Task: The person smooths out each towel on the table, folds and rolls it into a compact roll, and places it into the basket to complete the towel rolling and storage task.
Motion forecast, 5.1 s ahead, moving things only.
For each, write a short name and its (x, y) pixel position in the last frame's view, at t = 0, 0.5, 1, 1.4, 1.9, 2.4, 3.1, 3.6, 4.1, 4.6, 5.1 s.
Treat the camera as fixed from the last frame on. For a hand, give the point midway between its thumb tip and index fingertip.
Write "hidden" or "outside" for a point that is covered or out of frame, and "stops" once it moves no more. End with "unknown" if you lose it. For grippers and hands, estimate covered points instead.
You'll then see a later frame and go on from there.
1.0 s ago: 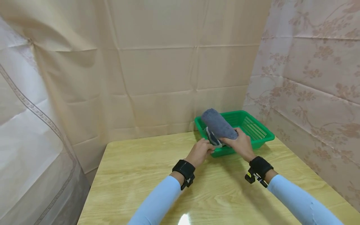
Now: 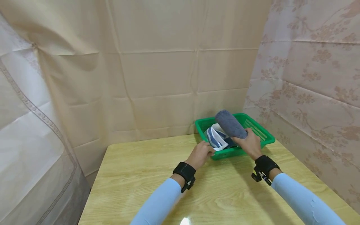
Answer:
rolled gray-blue towel: (231, 124) (233, 125) (234, 125) (236, 126) (239, 125) (239, 126) (240, 127) (239, 130) (239, 133) stops
right hand: (238, 133) (241, 132) (243, 133) (244, 132) (247, 132) (248, 133) (248, 134) (247, 137) (245, 141) stops

